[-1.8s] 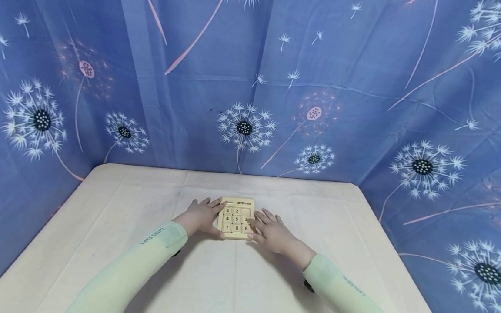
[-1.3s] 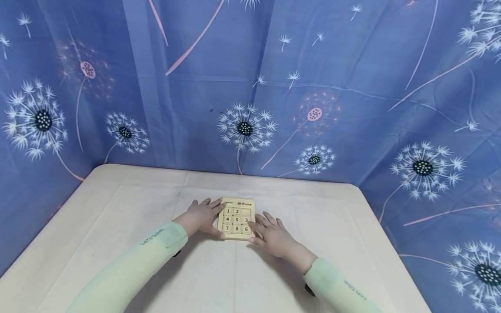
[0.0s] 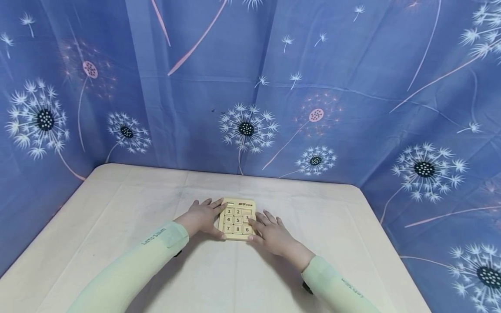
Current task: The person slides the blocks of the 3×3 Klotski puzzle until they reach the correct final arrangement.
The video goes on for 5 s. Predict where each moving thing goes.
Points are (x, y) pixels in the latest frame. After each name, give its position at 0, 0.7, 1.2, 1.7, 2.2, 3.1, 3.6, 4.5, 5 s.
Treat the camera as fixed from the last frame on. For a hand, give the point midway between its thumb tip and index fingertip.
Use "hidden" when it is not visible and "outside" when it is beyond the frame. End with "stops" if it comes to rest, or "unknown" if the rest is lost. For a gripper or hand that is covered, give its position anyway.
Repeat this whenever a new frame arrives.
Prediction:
right hand: (251, 228) (250, 226) (250, 225) (250, 223) (250, 222) (252, 240) stops

